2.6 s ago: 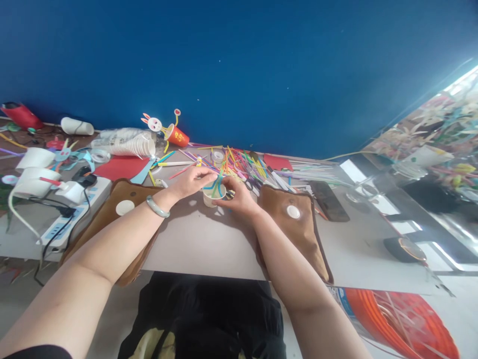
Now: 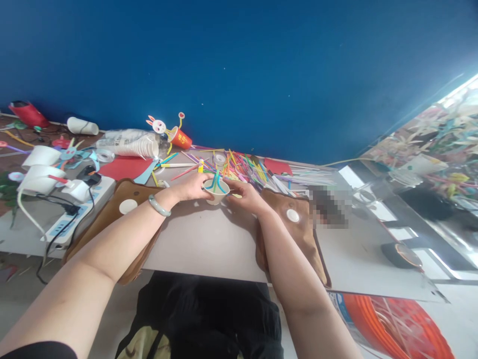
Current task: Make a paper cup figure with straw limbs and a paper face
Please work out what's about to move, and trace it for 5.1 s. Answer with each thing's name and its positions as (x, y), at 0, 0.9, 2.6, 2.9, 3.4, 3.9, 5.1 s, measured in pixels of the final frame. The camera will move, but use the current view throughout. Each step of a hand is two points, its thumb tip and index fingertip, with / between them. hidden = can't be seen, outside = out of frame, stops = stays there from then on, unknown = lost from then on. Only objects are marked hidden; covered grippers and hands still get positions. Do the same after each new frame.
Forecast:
left hand: (213, 198)/(220, 185) (218, 183)/(215, 181) (216, 204)/(222, 174) (206, 164)/(213, 165) (201, 186)/(199, 185) (202, 183)/(199, 184) (198, 174)/(201, 174)
right hand: (228, 198)/(218, 180) (222, 197)/(220, 178) (247, 174)/(244, 174) (252, 174)/(250, 173) (214, 180)/(213, 182) (206, 186)/(208, 185) (209, 185)/(209, 186)

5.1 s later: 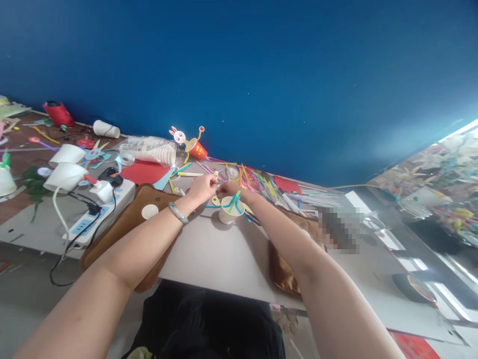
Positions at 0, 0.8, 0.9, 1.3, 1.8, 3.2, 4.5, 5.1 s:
round yellow paper face: (217, 199) (240, 174) (238, 175) (234, 180) (243, 179) (240, 186) (240, 186) (234, 176)
left hand: (214, 185)/(216, 186) (236, 184)/(232, 182) (238, 185)/(233, 184) (230, 176)/(229, 178) (234, 181)/(233, 174) (241, 197)/(239, 194) (240, 193)/(238, 194) (234, 185)/(233, 183)
right hand: (222, 197)/(221, 198) (247, 171)/(250, 175) (246, 174)/(249, 176) (242, 184)/(246, 177) (252, 181)/(251, 183) (242, 190)/(247, 195) (241, 191)/(247, 197) (254, 182)/(255, 194)

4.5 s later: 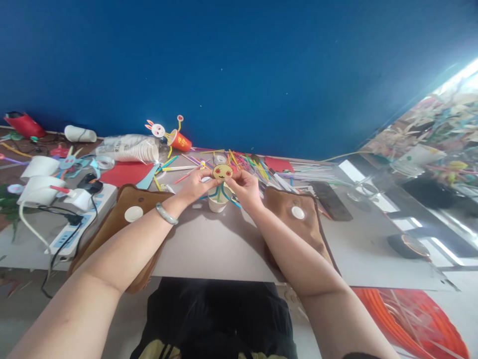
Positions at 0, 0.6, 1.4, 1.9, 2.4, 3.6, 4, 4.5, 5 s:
paper cup with straw limbs: (219, 200) (214, 193) (196, 170) (208, 186) (209, 187) (199, 173) (202, 173) (213, 189) (217, 184)
round yellow paper face: (223, 173) (215, 163) (174, 138) (203, 154) (204, 155) (182, 143) (188, 145) (210, 160) (191, 148)
left hand: (224, 180)/(223, 181) (216, 173)/(217, 171) (182, 146)/(179, 151) (206, 163)/(205, 164) (207, 164)/(206, 165) (189, 149)/(185, 157) (193, 152)/(190, 159) (214, 167)/(214, 165) (200, 155)/(199, 159)
right hand: (225, 177)/(232, 183) (236, 166)/(241, 179) (258, 157)/(259, 171) stops

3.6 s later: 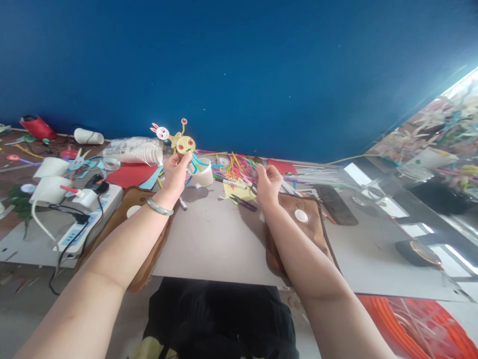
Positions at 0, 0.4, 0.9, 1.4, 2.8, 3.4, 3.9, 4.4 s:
paper cup with straw limbs: (202, 175) (205, 175) (215, 191) (219, 186) (185, 155) stops
round yellow paper face: (185, 146) (191, 147) (213, 162) (194, 150) (228, 214) (228, 215) (230, 196) (225, 183)
left hand: (192, 152)/(189, 159) (196, 154)/(193, 161) (216, 170)/(216, 168) (202, 158)/(202, 161) (219, 218)/(213, 215) (220, 221)/(213, 220) (228, 207)/(225, 208) (226, 192)/(223, 196)

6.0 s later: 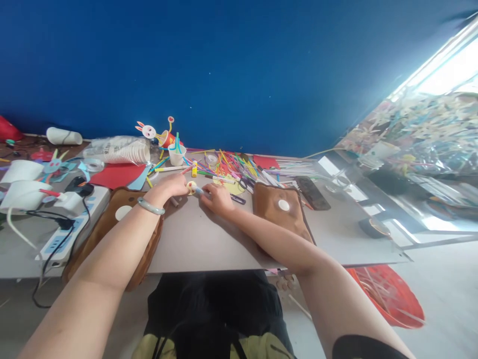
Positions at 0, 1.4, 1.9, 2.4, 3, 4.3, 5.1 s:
black pen: (238, 199) (238, 199) (238, 199) (238, 199) hidden (231, 190) (238, 173)
left hand: (189, 192)/(183, 196) (222, 213)/(218, 215) stops

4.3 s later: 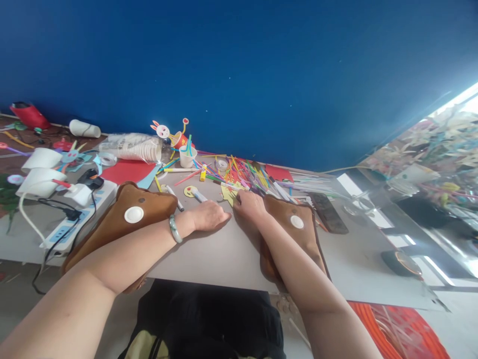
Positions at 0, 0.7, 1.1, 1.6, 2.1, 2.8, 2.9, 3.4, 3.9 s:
red paper sheet: (279, 174) (279, 174) (279, 174) (279, 174) (281, 164) (226, 170) (228, 170) (233, 175) (234, 178)
black pen: (238, 198) (247, 181) (252, 173) hidden hidden (255, 174) (256, 172) (264, 177) (265, 179)
left hand: (223, 217)/(221, 220) (224, 219)/(223, 220) (224, 219)/(223, 221) (225, 218)/(223, 221) (225, 217)/(220, 223) (222, 179)/(217, 183) (221, 181)/(215, 186) (223, 188)/(214, 193) (221, 182)/(212, 189)
right hand: (240, 202)/(238, 200) (235, 189)/(234, 190) (250, 177)/(251, 174) (288, 177)/(293, 178) (294, 168)/(294, 168) (245, 180)/(250, 184) (247, 180)/(249, 185) (254, 180)/(254, 187) (255, 180)/(255, 188)

